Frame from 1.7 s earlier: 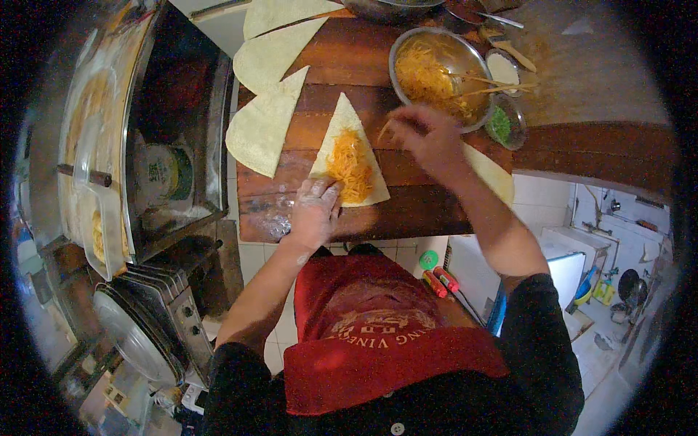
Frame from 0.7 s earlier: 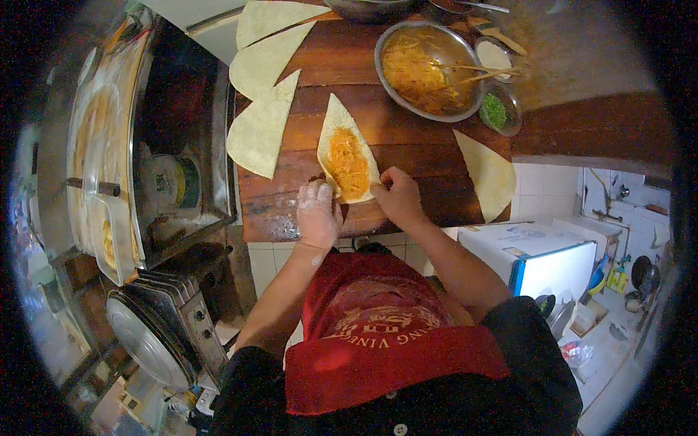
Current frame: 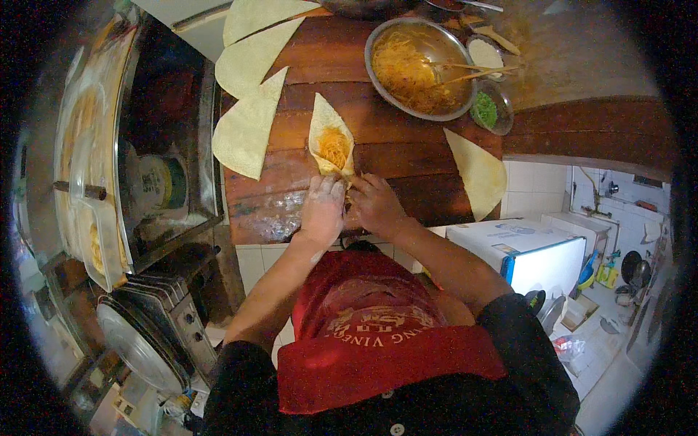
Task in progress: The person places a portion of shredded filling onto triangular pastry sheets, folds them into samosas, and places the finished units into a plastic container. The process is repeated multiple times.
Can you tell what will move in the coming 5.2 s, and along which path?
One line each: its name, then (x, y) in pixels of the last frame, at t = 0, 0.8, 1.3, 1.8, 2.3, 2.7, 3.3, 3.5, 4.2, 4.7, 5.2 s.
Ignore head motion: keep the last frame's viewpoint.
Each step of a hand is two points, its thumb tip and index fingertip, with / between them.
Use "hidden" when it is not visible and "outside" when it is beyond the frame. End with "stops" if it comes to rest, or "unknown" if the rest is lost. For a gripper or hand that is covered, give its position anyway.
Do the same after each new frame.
triangular pastry sheet with filling: (332, 143) (333, 147) (331, 144) (330, 141) (330, 137) (331, 138) (331, 155) (335, 148) (329, 139) (327, 132) (321, 130)
left hand: (337, 201)/(340, 183) (325, 199)/(330, 183) (333, 187)/(327, 173) (335, 188)/(334, 169) (327, 174)/(329, 154) (326, 172)/(327, 154) (327, 172)/(319, 150) (328, 175)/(332, 156) (320, 146)/(318, 125) (315, 133)/(316, 115) (308, 138)/(308, 135)
right hand: (354, 204)/(349, 191) (357, 212)/(347, 183) (347, 184)/(344, 173) (340, 165)/(352, 161) (354, 171)/(346, 154) (353, 165)/(344, 154) (357, 170)/(344, 152) (358, 164)/(346, 150) (352, 151)/(339, 132) (347, 143)/(333, 123) (320, 131)/(325, 125)

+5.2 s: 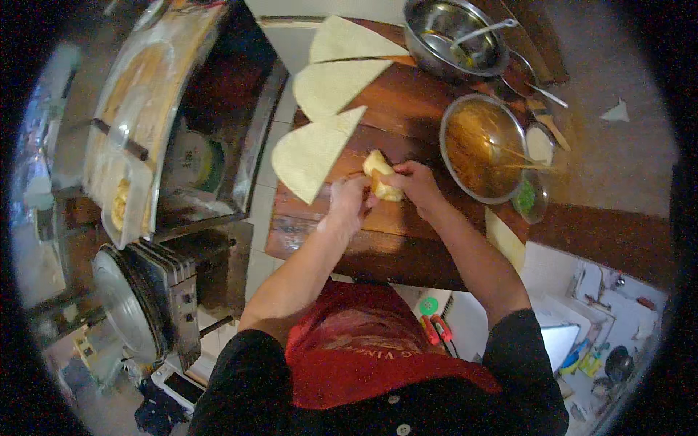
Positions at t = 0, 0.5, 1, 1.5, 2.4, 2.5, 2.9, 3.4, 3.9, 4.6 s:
triangular pastry sheet with filling: (381, 178) (209, 211) (136, 166) (144, 171) (127, 173) stops
triangular pastry sheet: (312, 152) (312, 152) (312, 152) (312, 152) (312, 152) (312, 152) (321, 152) (341, 164) (392, 204) (392, 206)
left hand: (367, 181)/(367, 178) (200, 222)/(198, 216) (124, 237)/(117, 236) (135, 229)/(129, 223) (165, 209)/(160, 198) (180, 206)/(175, 195) (294, 156)/(289, 134) (331, 159)/(332, 151) (351, 225)/(348, 206) (355, 231)/(345, 214)
right hand: (382, 180)/(386, 174) (216, 214)/(227, 199) (138, 171)/(143, 160) (148, 175)/(150, 165) (413, 205)/(422, 200) (411, 204)/(419, 198) (409, 221)/(412, 214) (462, 164)/(481, 151) (455, 155)/(463, 132) (466, 163)/(471, 143)

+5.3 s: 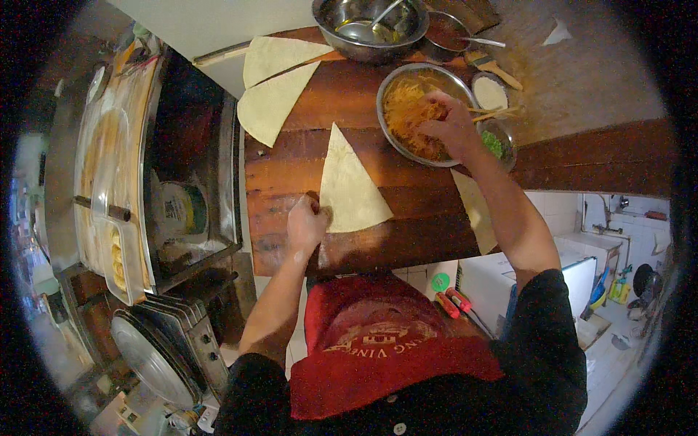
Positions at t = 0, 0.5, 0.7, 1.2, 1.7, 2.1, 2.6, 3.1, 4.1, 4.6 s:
portion of shredded orange filling: (429, 116) (341, 199) (342, 197) (345, 191) (344, 192) (345, 190) (346, 196) stops
left hand: (325, 209)/(315, 209) (317, 206)/(309, 205) (328, 207)/(319, 200) (342, 228)/(340, 215) (337, 227)/(336, 215) (338, 216)/(335, 194) (338, 231)/(341, 209) (337, 232)/(335, 212) (326, 232)/(311, 217) (333, 225)/(328, 213)
right hand: (417, 127)/(419, 108) (351, 207)/(343, 189) (351, 203)/(348, 184) (342, 167)/(347, 158) (355, 203)/(359, 196) (358, 206)/(356, 198) (415, 117)/(417, 106) (380, 209)/(383, 198) (432, 146)/(431, 129) (432, 143)/(437, 134)

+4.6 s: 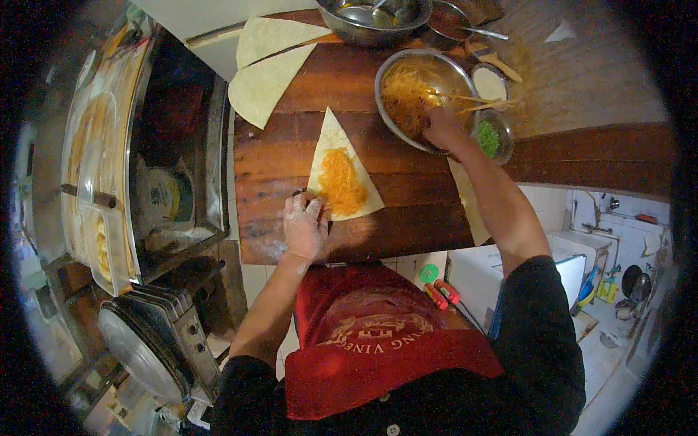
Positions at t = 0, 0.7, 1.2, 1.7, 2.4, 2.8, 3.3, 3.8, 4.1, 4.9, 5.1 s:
triangular pastry sheet: (339, 174) (339, 174) (339, 174) (335, 168) (337, 171) (334, 165) (335, 163) (336, 164) (336, 165) (335, 159) (336, 157)
portion of shredded orange filling: (341, 182) (341, 182) (339, 183) (336, 176) (338, 179) (335, 169) (336, 167) stops
left hand: (324, 212)/(319, 199) (309, 217)/(296, 203) (316, 212)/(308, 207) (330, 216)/(326, 207) (327, 216)/(324, 210) (329, 211)/(328, 202) (334, 228)/(338, 204) (330, 211)/(333, 198) (336, 212)/(331, 195) (332, 202)/(335, 188) (331, 196)/(333, 183)
right hand: (427, 131)/(432, 123) (355, 192)/(358, 182) (374, 201)/(385, 197) (351, 214)/(352, 202) (362, 217)/(365, 207) (347, 221)/(345, 208) (359, 217)/(348, 204) (361, 219)/(347, 196) (354, 207)/(345, 193) (351, 183)/(361, 176) (358, 193)/(357, 174)

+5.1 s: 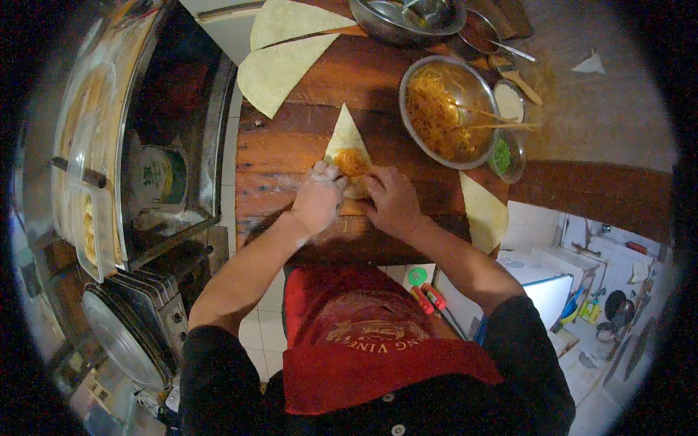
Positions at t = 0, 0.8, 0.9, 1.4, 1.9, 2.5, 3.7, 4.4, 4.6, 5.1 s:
triangular pastry sheet: (348, 156) (348, 181) (349, 180) (349, 173) (344, 166) (340, 157) (124, 228) (84, 199) (91, 194) (83, 197)
portion of shredded orange filling: (350, 163) (348, 185) (351, 184) hidden hidden hidden hidden hidden hidden hidden
left hand: (338, 196)/(341, 183) (338, 210)/(346, 194) (338, 210)/(342, 194) (343, 203)/(344, 181) (339, 185)/(343, 163) (336, 163)/(341, 145) (132, 234)/(133, 230) (115, 210)/(112, 194) (118, 216)/(112, 200) (109, 224)/(102, 207)
right hand: (367, 196)/(369, 176) (369, 209)/(364, 195) (369, 213)/(364, 194) (373, 197)/(363, 181) (367, 191)/(356, 172) (361, 175)/(348, 153) (135, 221)/(142, 208) (95, 197)/(92, 186) (104, 195)/(102, 185) (99, 213)/(102, 206)

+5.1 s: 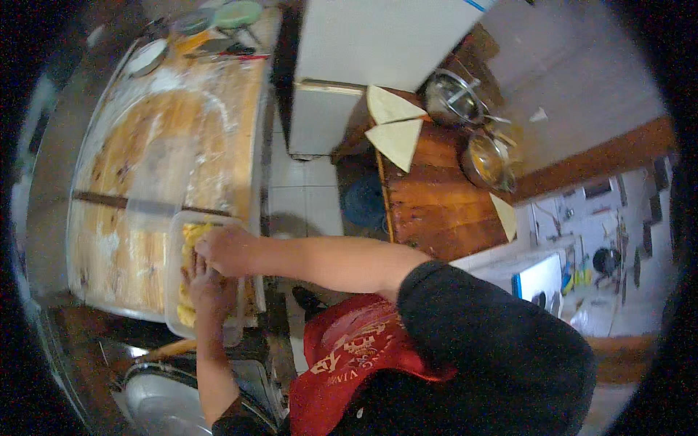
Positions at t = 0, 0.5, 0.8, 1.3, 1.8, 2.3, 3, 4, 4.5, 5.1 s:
triangular pastry sheet: (196, 233) (219, 239) stops
triangular pastry sheet: (505, 216) (505, 216) (505, 216) (505, 216) (505, 216) (493, 218) (467, 198) (469, 190) stops
left hand: (230, 273)/(217, 252) (269, 275)/(258, 263) (385, 269)/(377, 261) (442, 279)/(434, 274) (451, 260)/(445, 254) (462, 256)/(456, 252) (453, 187)/(447, 182) (470, 183)/(464, 183) (469, 174)/(465, 176) (435, 232)/(431, 231)
right hand: (216, 258)/(217, 251) (452, 232)/(456, 229) (439, 236)/(439, 230) (442, 237)/(440, 232) (498, 180)/(497, 176) (502, 218)/(507, 214) (477, 219)/(472, 213) (466, 144)/(464, 138) (466, 166)/(461, 150) (475, 165)/(470, 150)

